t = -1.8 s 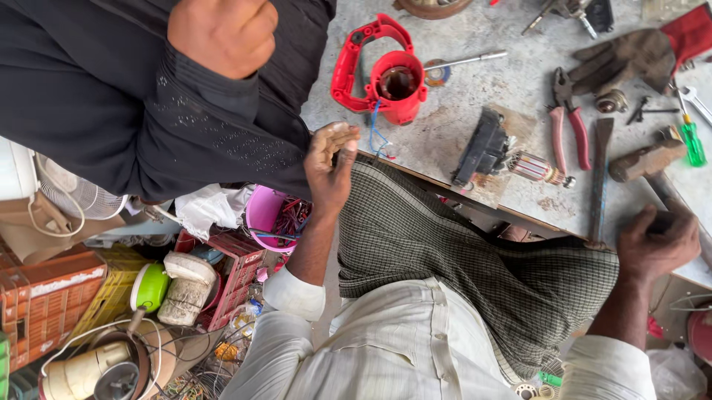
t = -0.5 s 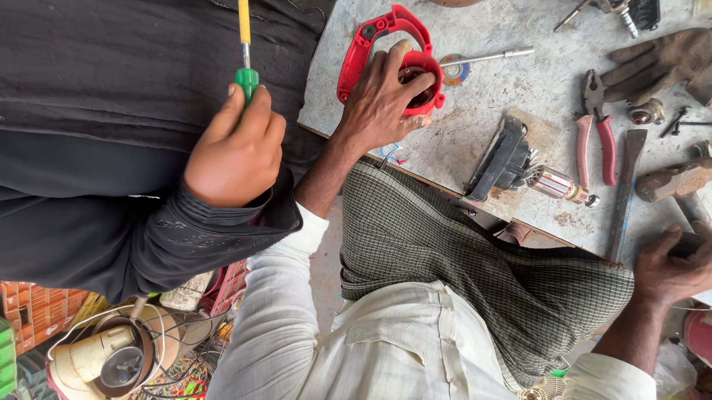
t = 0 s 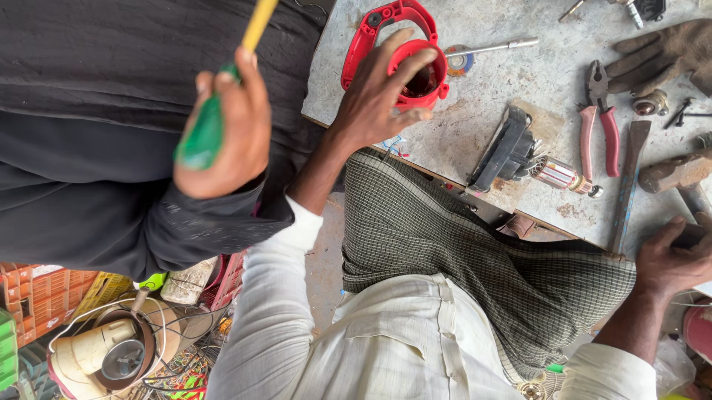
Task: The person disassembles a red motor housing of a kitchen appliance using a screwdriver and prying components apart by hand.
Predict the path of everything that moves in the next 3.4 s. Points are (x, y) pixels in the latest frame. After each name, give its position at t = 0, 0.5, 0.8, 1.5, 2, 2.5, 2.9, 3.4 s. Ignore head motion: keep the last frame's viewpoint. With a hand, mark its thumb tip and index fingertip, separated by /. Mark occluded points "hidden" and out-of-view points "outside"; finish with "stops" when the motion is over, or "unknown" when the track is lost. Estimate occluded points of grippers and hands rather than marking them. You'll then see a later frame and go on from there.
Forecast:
red motor housing with handle: (400, 61) (403, 58) (403, 58) (403, 58) (422, 66) (451, 98) (485, 120) (498, 114)
motor armature with black end cover: (527, 160) (527, 160) (527, 160) (527, 160) (536, 170) (572, 161) (586, 147) (598, 172)
left hand: (423, 115)/(432, 61) (385, 146)/(375, 123) (415, 154)/(416, 132) (431, 119)/(403, 62) (367, 40)/(370, 18) (377, 63)/(392, 55) (374, 102)/(390, 93) (440, 128)/(467, 127)
right hand: (679, 234)/(691, 224) (676, 232)/(676, 236) (674, 229)/(680, 230) (686, 245)/(698, 241) (557, 200)/(590, 180) (605, 172)/(616, 159) (616, 159)/(628, 143) (513, 221)/(548, 167)

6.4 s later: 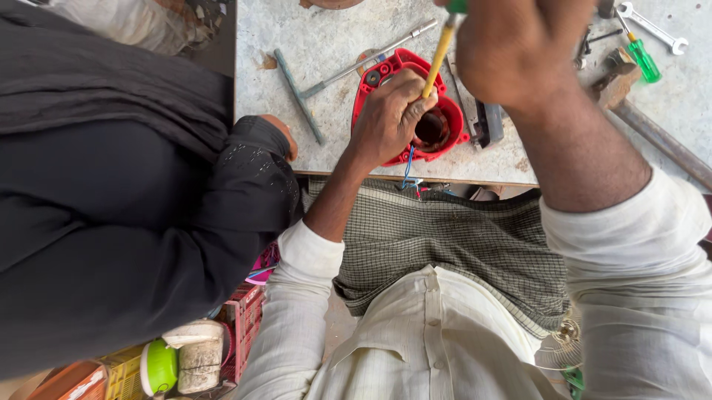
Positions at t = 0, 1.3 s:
long yellow screwdriver with green handle: (445, 39) (452, 88)
left hand: (437, 97)/(429, 94) (436, 113)/(434, 97)
right hand: outside/(478, 7) (509, 76)/(506, 83)

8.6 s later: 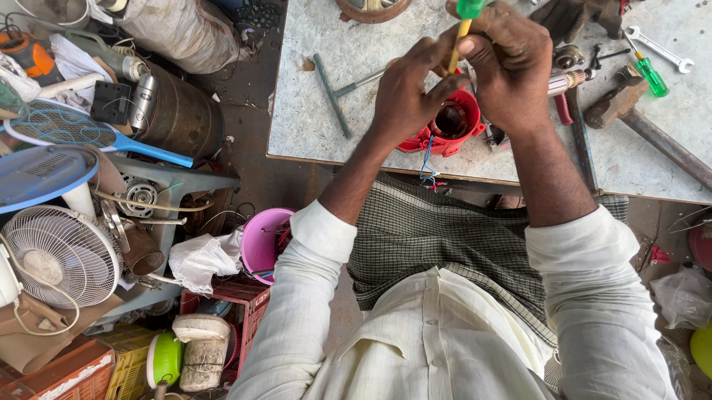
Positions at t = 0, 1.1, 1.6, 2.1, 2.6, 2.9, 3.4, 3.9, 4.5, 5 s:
red motor housing with handle: (442, 117) (442, 117) (442, 117) (442, 117) (436, 97) (435, 98) (423, 90) (414, 85) (418, 87) (414, 81)
long yellow screwdriver with green handle: (462, 33) (544, 34) (598, 46) (653, 64) (538, 39) (528, 61) (534, 60) (556, 81) (552, 89) (553, 101)
left hand: (464, 81)/(446, 57) (440, 88)/(432, 95) (421, 36)/(421, 21) (461, 15)/(461, 5) (490, 110)/(495, 83) (485, 111)/(491, 91) (486, 123)/(489, 110) (474, 133)/(489, 114) (479, 138)/(494, 120) (487, 139)/(493, 125)
right hand: (455, 38)/(459, 9) (542, 46)/(543, 21) (614, 49)/(621, 21) (649, 74)/(668, 55) (533, 41)/(551, 33) (531, 35)/(555, 20) (523, 32)/(544, 15) (539, 52)/(561, 41) (542, 61)/(563, 55) (545, 72)/(564, 70)

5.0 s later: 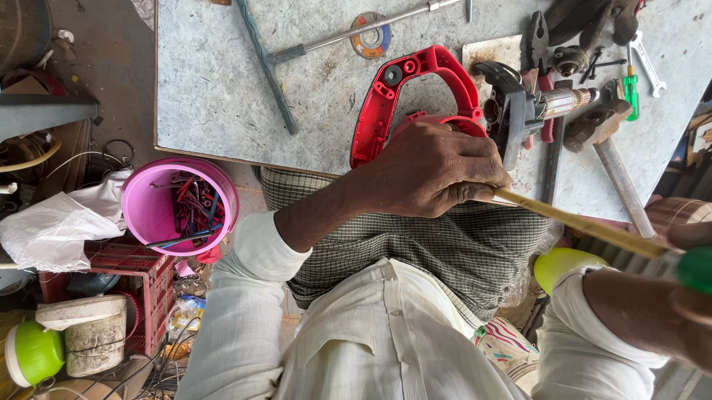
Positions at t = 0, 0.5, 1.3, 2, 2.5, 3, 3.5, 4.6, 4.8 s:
red motor housing with handle: (425, 116) (422, 114) (426, 107) (448, 104) (462, 102) (398, 102) (427, 97) (471, 122) (460, 112)
long yellow screwdriver with green handle: (617, 237) (609, 228) (616, 252) hidden hidden hidden (499, 84) (580, 144) (559, 143)
left hand: (493, 203)/(503, 186) (489, 197)/(501, 184) (492, 205)/(505, 187) (494, 166)/(505, 151) (465, 133)/(472, 109) (433, 110)/(438, 75) (458, 114)/(449, 89) (516, 144)/(524, 115) (505, 139)/(506, 112)
right hand: (662, 254)/(687, 260) (661, 275)/(678, 284) (626, 258)/(638, 270) outside (651, 307)/(651, 178) (552, 105)/(563, 41) (607, 80)/(598, 36) outside outside

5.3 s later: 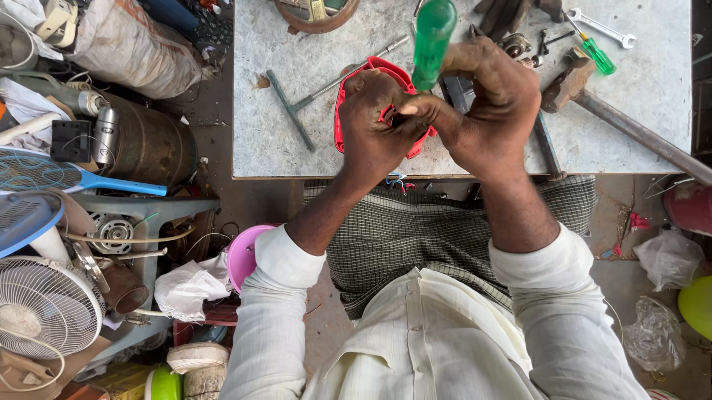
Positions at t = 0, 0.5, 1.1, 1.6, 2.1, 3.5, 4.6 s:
red motor housing with handle: (384, 111) (374, 115) (366, 117) (364, 112) (367, 110) (380, 105) (389, 114)
long yellow screwdriver with green handle: (422, 89) (438, 118) (454, 112) (439, 100) (437, 94) (438, 79) (276, 111)
left hand: (433, 110)/(403, 111) (430, 131)/(443, 110) (455, 138)/(435, 112) (445, 125)/(425, 99) (441, 120)/(422, 95) (428, 132)/(415, 106) (356, 120)/(357, 112)
right hand: (400, 111)/(429, 68) (443, 118)/(465, 69) (439, 130)/(444, 100) (416, 121)/(427, 86) (424, 108)/(435, 84) (411, 89)/(409, 62) (427, 134)/(434, 141)

